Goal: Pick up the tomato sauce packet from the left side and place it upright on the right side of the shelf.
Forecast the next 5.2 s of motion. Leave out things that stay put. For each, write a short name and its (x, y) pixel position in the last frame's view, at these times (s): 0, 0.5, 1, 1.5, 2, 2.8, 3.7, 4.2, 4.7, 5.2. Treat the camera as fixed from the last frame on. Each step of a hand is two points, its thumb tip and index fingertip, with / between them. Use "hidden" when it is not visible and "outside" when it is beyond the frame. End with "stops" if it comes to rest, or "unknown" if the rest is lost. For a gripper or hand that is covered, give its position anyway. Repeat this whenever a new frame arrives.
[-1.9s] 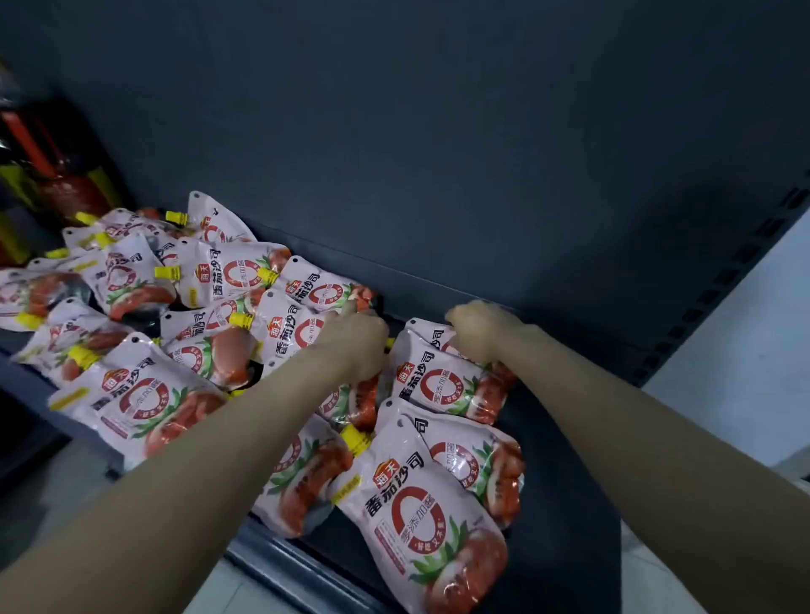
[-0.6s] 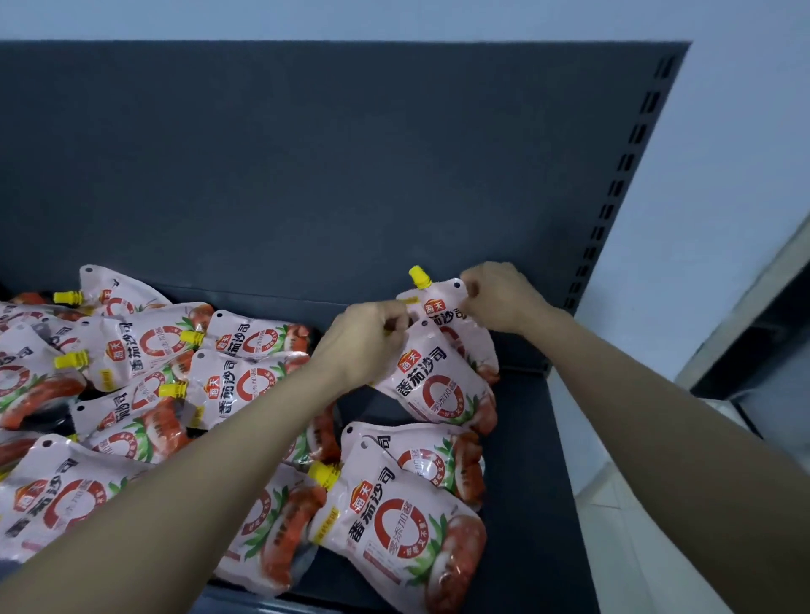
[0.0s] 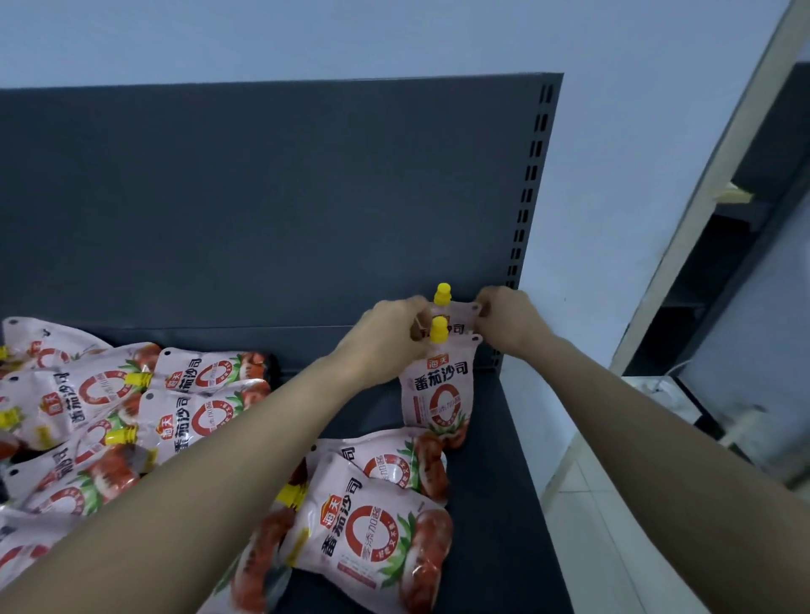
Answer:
pink tomato sauce pouch: (456, 319) (430, 332) stops
pink tomato sauce pouch: (390, 461) (390, 461) (390, 461) (428, 461) (470, 462) (496, 458) (421, 519) stops
pink tomato sauce pouch: (371, 532) (371, 532) (371, 532) (367, 540) (390, 547) (465, 567) (361, 568) stops
pink tomato sauce pouch: (209, 371) (209, 371) (209, 371) (209, 371) (209, 371) (209, 371) (209, 371) (209, 371) (215, 377) (263, 340)
pink tomato sauce pouch: (192, 420) (192, 420) (192, 420) (192, 420) (192, 420) (192, 420) (192, 420) (192, 420) (191, 419) (213, 389)
left hand: (430, 345)/(434, 327) (398, 353)/(391, 345) (311, 499)/(280, 506) (316, 499)/(293, 506) (394, 459)/(390, 481) (494, 521)/(485, 483) (90, 450)/(105, 439) (120, 425)/(109, 424) (129, 432)/(115, 432) (164, 358)/(167, 345)
right hand: (480, 312)/(481, 322) (440, 270)/(446, 274) (361, 436)/(350, 425) (358, 438)/(348, 437) (490, 410)/(483, 420) (521, 405)/(492, 385) (208, 388)/(195, 381) (174, 364)/(164, 364) (174, 366)/(149, 350) (226, 297)/(226, 302)

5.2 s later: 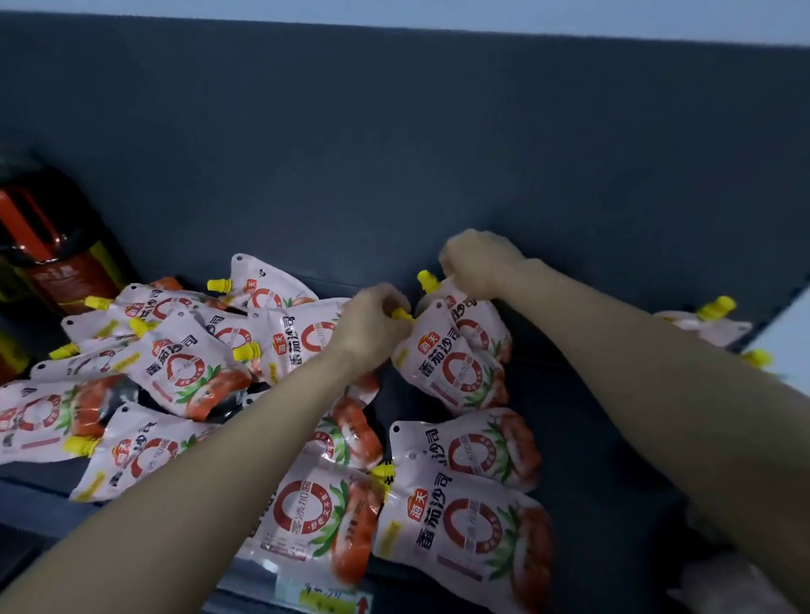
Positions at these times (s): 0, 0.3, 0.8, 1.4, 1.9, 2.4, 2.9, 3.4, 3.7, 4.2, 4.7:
pink tomato sauce pouch: (471, 319) (526, 326) (558, 327) (563, 312) stops
pink tomato sauce pouch: (452, 365) (488, 367) (510, 369) (557, 361) stops
pink tomato sauce pouch: (468, 449) (468, 449) (468, 449) (468, 449) (468, 449) (500, 459) (553, 442) (545, 408) (560, 420) stops
pink tomato sauce pouch: (466, 529) (466, 529) (466, 529) (466, 529) (466, 529) (506, 540) (515, 523) (524, 510) (518, 514) (546, 525) (538, 533)
left hand: (405, 324)/(409, 311) (476, 326)/(477, 325) (511, 315)/(520, 322) (489, 323)/(497, 313) (395, 432)/(397, 427) (450, 513)/(421, 487) (465, 494)/(441, 484) (502, 451)/(513, 455) (523, 463)/(536, 471) (584, 492)/(555, 477) (334, 422)/(324, 422)
right hand: (462, 272)/(454, 275) (557, 283)/(562, 294) (600, 288)/(598, 292) (586, 285)/(582, 284) (426, 427)/(421, 415) (476, 425)/(472, 422) (572, 388)/(578, 411) (616, 397)/(604, 385) (638, 407)/(645, 423) (677, 380)/(645, 372) (439, 360)/(420, 343)

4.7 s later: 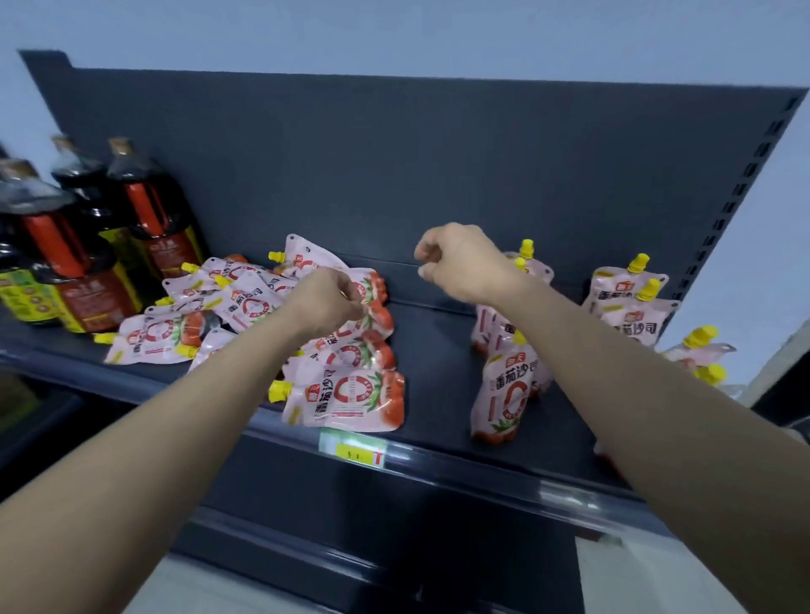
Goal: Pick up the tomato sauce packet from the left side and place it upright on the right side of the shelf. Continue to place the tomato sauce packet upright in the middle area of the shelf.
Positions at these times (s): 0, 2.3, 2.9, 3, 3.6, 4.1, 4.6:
pink tomato sauce pouch: (348, 354) (433, 340) (429, 330) stops
pink tomato sauce pouch: (348, 395) (376, 372) (386, 375) stops
pink tomato sauce pouch: (364, 289) (364, 289) (364, 289) (364, 289) (344, 291) (350, 286) (405, 273)
pink tomato sauce pouch: (354, 327) (354, 327) (354, 327) (354, 327) (354, 327) (349, 334) (370, 303)
left hand: (364, 310)/(357, 312) (384, 334)/(394, 328) (301, 280)/(305, 283) (295, 290)/(298, 290) (313, 329)/(301, 323) (308, 318)/(301, 317) (357, 261)/(363, 268)
right hand: (429, 265)/(418, 259) (445, 270)/(443, 271) (372, 245)/(373, 247) (357, 250)/(360, 247) (327, 282)/(317, 272) (335, 266)/(328, 262) (427, 241)/(429, 248)

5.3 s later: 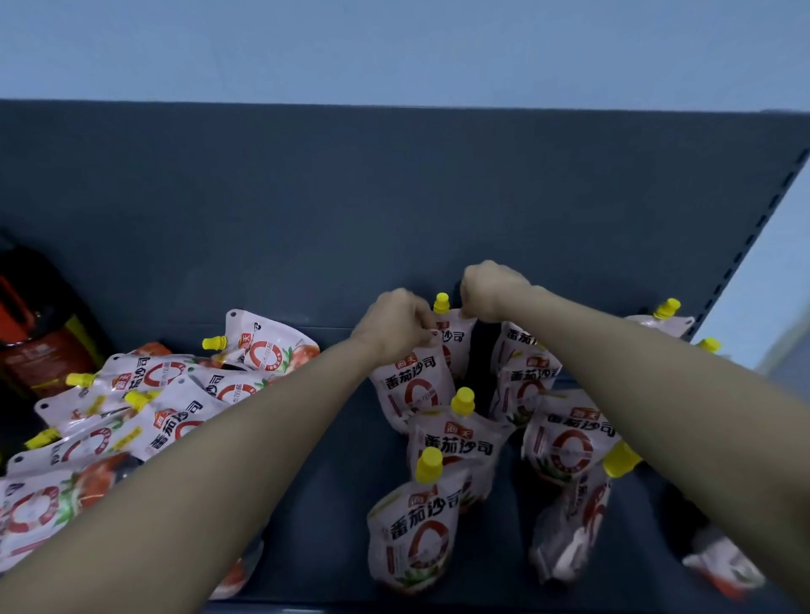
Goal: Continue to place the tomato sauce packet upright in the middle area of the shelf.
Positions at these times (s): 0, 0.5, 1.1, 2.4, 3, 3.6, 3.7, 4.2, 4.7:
pink tomato sauce pouch: (452, 339) (450, 332) (426, 336) stops
pink tomato sauce pouch: (266, 347) (266, 347) (266, 347) (281, 350) (331, 336) (344, 342) (342, 344) (317, 342) (317, 342)
pink tomato sauce pouch: (177, 418) (177, 418) (177, 418) (202, 439) (273, 386) (283, 381) (283, 384) (264, 397) (237, 434)
left hand: (435, 341)/(434, 338) (425, 350)/(419, 352) (249, 331)/(248, 330) (201, 366)/(200, 373) (284, 329)/(287, 331) (294, 344)/(294, 347) (302, 343)/(299, 348) (302, 350)/(302, 342) (109, 424)/(108, 425)
right hand: (470, 307)/(478, 306) (470, 315)/(476, 314) (306, 298)/(308, 291) (243, 310)/(247, 311) (353, 299)/(341, 299) (360, 301)/(359, 304) (349, 300)/(349, 298) (342, 287)/(337, 279) (159, 387)/(164, 370)

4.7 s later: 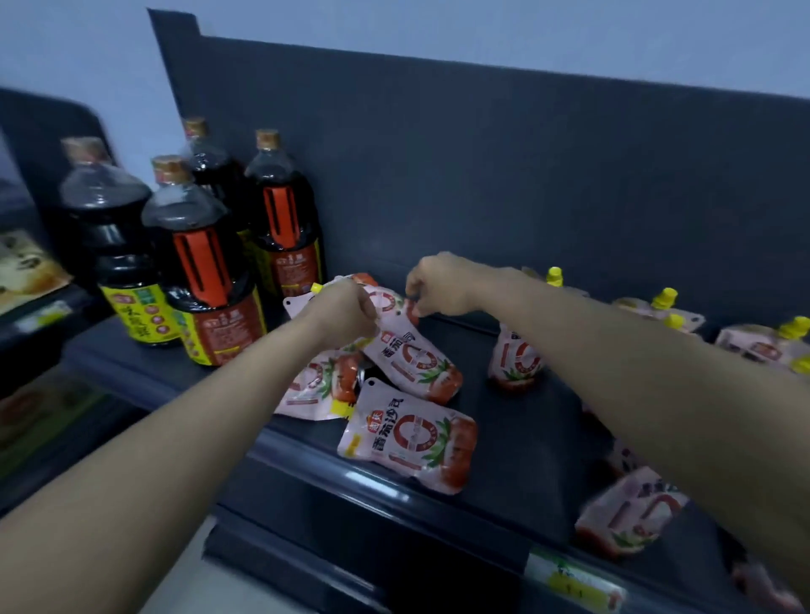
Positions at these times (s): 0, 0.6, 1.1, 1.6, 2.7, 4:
pink tomato sauce pouch: (411, 358) (414, 363) (434, 360) (486, 363) (528, 372) (528, 372)
pink tomato sauce pouch: (411, 434) (411, 436) (433, 432) (449, 433) (512, 444) (505, 433)
pink tomato sauce pouch: (383, 301) (383, 301) (383, 301) (383, 301) (383, 301) (367, 305)
left hand: (373, 329)/(371, 329) (377, 409)/(361, 388) (385, 377)/(385, 376) (435, 362)/(438, 367) (563, 382)/(554, 388) (307, 320)/(299, 303)
right hand: (415, 310)/(411, 298) (381, 348)/(382, 328) (400, 321)/(417, 310) (493, 332)/(498, 329) (593, 283)/(565, 287) (348, 278)/(332, 276)

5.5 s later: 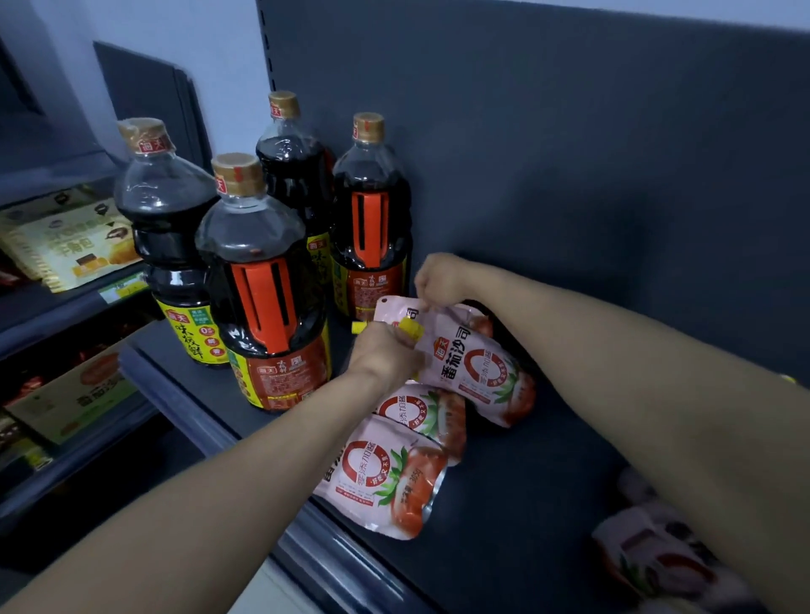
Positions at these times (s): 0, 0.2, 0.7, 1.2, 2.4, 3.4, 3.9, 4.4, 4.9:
pink tomato sauce pouch: (424, 314) (460, 304) (554, 335) (608, 364) (592, 351) stops
pink tomato sauce pouch: (475, 365) (487, 373) (516, 383) (552, 397) (560, 388) stops
pink tomato sauce pouch: (418, 414) (418, 414) (418, 414) (418, 414) (418, 414) (451, 419) (520, 450) (546, 451) (535, 465)
pink tomato sauce pouch: (377, 471) (377, 471) (377, 471) (377, 471) (377, 471) (400, 481) (428, 534) (461, 552) (461, 564)
left hand: (427, 359)/(421, 364) (439, 348)/(435, 351) (483, 334)/(486, 335) (551, 336)/(555, 336) (315, 436)/(283, 437) (352, 408)/(343, 411) (458, 444)/(442, 463) (489, 467)/(479, 492) (476, 493)/(472, 487)
right hand: (418, 296)/(419, 302) (482, 302)/(488, 302) (559, 326)/(564, 330) (637, 339)/(640, 352) (362, 376)/(373, 354) (409, 357)/(398, 363) (574, 400)/(564, 393) (606, 450)/(603, 428) (622, 441)/(615, 433)

